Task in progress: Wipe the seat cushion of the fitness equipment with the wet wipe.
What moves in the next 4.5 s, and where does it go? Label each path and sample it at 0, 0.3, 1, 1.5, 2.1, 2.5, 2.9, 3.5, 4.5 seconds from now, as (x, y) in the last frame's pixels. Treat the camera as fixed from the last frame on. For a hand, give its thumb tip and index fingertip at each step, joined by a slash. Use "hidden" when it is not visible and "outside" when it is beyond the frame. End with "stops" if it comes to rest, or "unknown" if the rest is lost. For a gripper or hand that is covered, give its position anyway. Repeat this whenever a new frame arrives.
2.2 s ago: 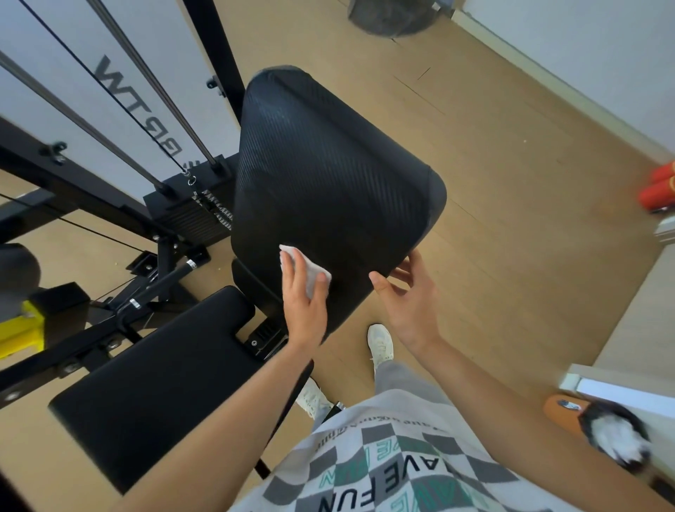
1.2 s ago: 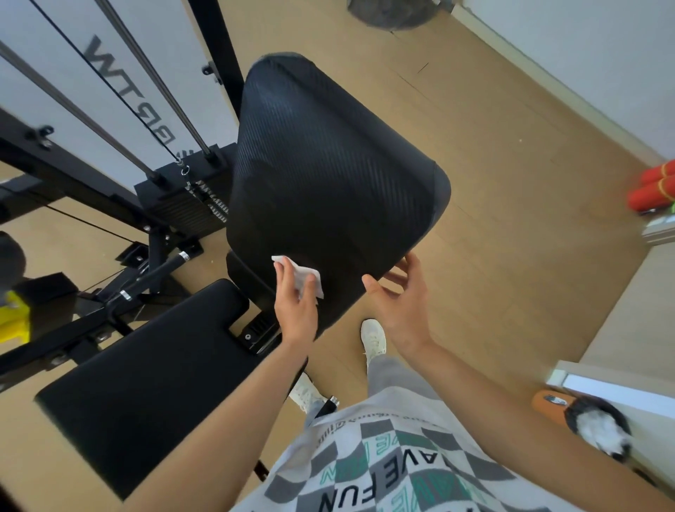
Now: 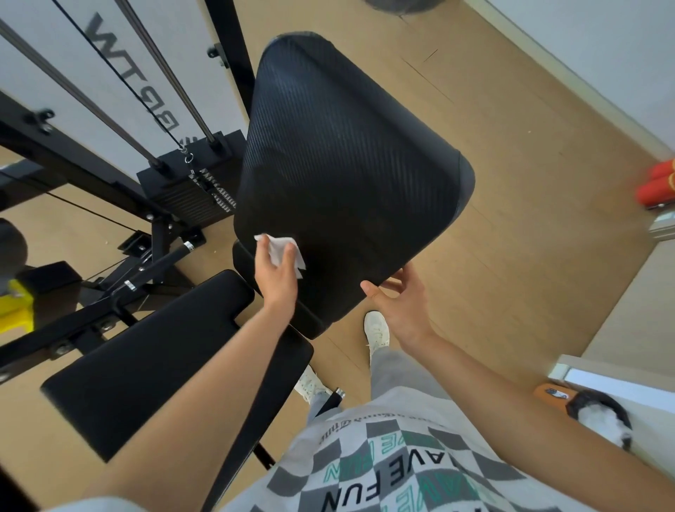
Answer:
white wet wipe: (282, 253) (274, 237) (297, 288) (283, 265) (277, 249) (341, 211) (359, 285) (380, 211) (374, 218)
left hand: (289, 245)/(263, 238) (285, 232)/(256, 222) (304, 282)/(279, 274) (294, 262)/(267, 252) (288, 244)/(260, 231) (365, 231)/(343, 187) (373, 300)/(362, 265) (397, 232)/(402, 201) (392, 234)/(384, 199)
right hand: (363, 277)/(384, 257) (363, 276)/(385, 255) (348, 291)/(374, 271) (348, 292)/(372, 273) (349, 291)/(372, 271) (389, 255)/(416, 230) (415, 238)/(432, 214) stops

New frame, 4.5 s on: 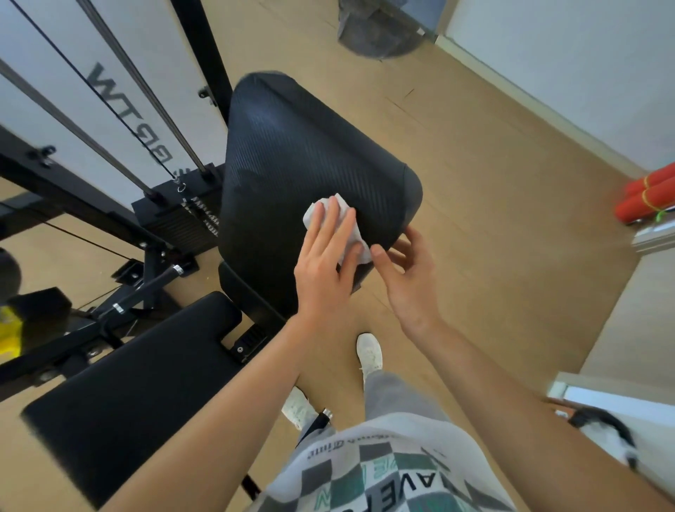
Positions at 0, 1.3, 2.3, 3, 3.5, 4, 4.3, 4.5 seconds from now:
white wet wipe: (336, 227) (260, 198) (254, 214) (266, 287) (263, 289) (273, 319) (257, 308) (238, 291)
left hand: (354, 241)/(344, 209) (273, 199)/(245, 172) (266, 214)/(239, 196) (267, 292)/(258, 275) (271, 302)/(253, 290) (278, 337)/(265, 329) (266, 314)/(253, 302) (250, 300)/(235, 288)
right hand: (373, 244)/(392, 221) (338, 192)/(338, 162) (338, 188)/(335, 166) (288, 309)/(268, 296) (282, 294)/(267, 291) (288, 333)/(277, 321) (270, 318)/(255, 309) (249, 303)/(234, 293)

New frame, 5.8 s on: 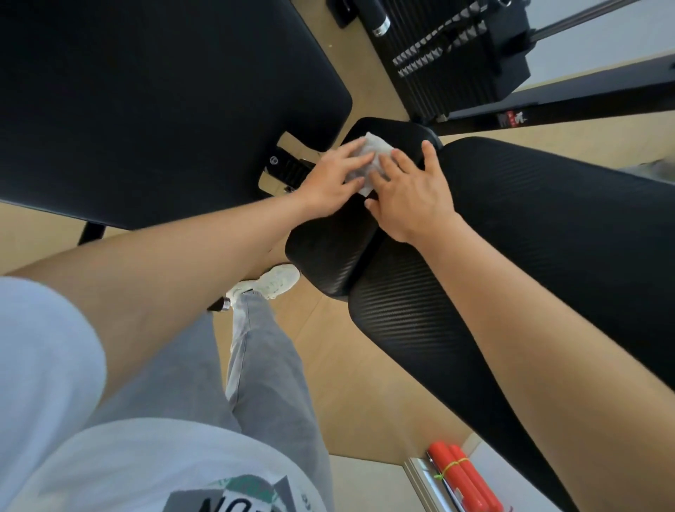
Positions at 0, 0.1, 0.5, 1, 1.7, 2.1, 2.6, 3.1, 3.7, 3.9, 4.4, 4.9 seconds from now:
white wet wipe: (373, 162) (382, 149) (353, 191) (324, 213) (364, 144) (340, 196) (321, 221) (320, 225) (318, 214) (313, 222) (317, 212) (312, 258)
left hand: (360, 182)/(371, 155) (369, 169)/(378, 143) (338, 216)/(346, 186) (316, 231)/(318, 206) (354, 164)/(359, 134) (329, 204)/(334, 198) (312, 239)/(313, 226) (313, 241)/(309, 225) (316, 238)/(316, 214) (308, 246)/(309, 223) (313, 230)/(310, 211) (308, 269)/(306, 254)
right hand: (368, 195)/(373, 162) (376, 183)/(385, 150) (351, 227)/(357, 200) (326, 242)/(327, 214) (363, 177)/(372, 149) (356, 201)/(364, 195) (337, 226)/(336, 219) (330, 231)/(329, 216) (323, 240)/(318, 209) (317, 257)/(312, 222) (317, 248)/(316, 213) (317, 302)/(307, 261)

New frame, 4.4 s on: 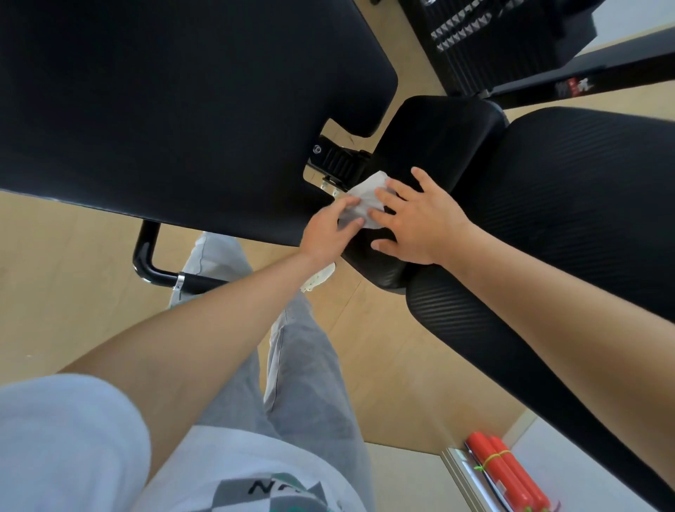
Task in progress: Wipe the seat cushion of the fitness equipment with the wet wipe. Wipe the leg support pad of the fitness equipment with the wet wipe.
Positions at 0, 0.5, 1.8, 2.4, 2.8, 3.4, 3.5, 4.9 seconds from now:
white wet wipe: (366, 201) (363, 249) (304, 316) (236, 309) (204, 277) (235, 288) (253, 292) (268, 289)
left hand: (361, 220)/(357, 200) (359, 261)/(354, 245) (302, 294)/(305, 285) (220, 309)/(218, 309) (186, 294)/(177, 290) (241, 299)/(244, 296) (256, 300)/(257, 300) (256, 293)/(255, 286)
right hand: (370, 239)/(365, 202) (372, 295)/(359, 252) (326, 304)/(330, 295) (255, 294)/(251, 291) (217, 274)/(215, 261) (239, 293)/(241, 293) (256, 297)/(259, 294) (276, 281)/(277, 279)

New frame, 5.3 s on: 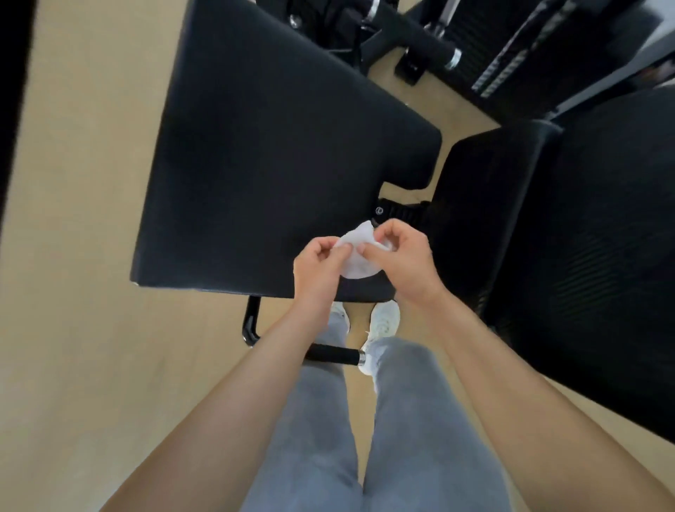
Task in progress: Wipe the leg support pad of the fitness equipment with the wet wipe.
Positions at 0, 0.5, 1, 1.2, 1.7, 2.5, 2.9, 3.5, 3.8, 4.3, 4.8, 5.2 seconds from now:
white wet wipe: (360, 251) (395, 100) (393, 14) (383, 23) (423, 46) (389, 24) (444, 61) (356, 121) (354, 122) (397, 154) (418, 132) (407, 153)
left hand: (347, 246)/(346, 244) (377, 104)/(375, 102) (378, 34)/(379, 35) (374, 24)/(372, 24) (418, 42)/(422, 38) (385, 19)/(390, 16) (434, 60)/(435, 64) (340, 103)/(334, 114) (336, 141)/(342, 117) (380, 174)/(386, 144) (402, 147)/(409, 118) (380, 170)/(389, 140)
right hand: (362, 245)/(376, 247) (407, 87)/(406, 74) outside (384, 16)/(375, 1) (430, 38)/(418, 41) (393, 11)/(383, 21) (450, 48)/(451, 50) (377, 123)/(381, 110) (355, 157)/(356, 120) (381, 180)/(399, 153) (404, 149)/(419, 130) (390, 177)/(405, 150)

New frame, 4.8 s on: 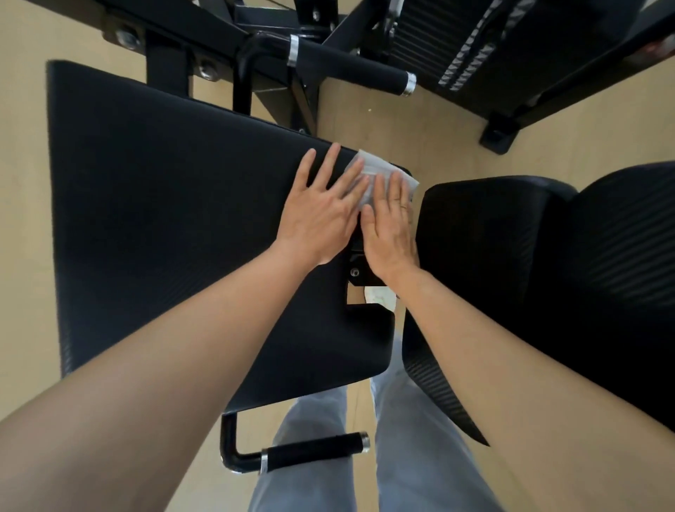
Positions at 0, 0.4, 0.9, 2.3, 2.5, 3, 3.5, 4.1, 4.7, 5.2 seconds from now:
white wet wipe: (382, 182) (373, 209) (352, 189) (270, 236) (275, 227) (204, 140) (205, 175) (253, 172) (200, 182) (135, 198)
left hand: (365, 208)/(368, 168) (344, 238)/(348, 198) (287, 278)/(208, 222) (267, 279)/(217, 229) (307, 268)/(295, 217) (265, 185)/(234, 125) (252, 214)/(233, 165) (285, 218)/(283, 169) (262, 224)/(222, 173) (198, 229)/(157, 187)
right hand: (369, 204)/(384, 174) (358, 240)/(371, 203) (334, 207)/(347, 168) (298, 231)/(284, 184) (331, 218)/(333, 169) (317, 230)/(332, 166) (308, 228)/(332, 168) stops

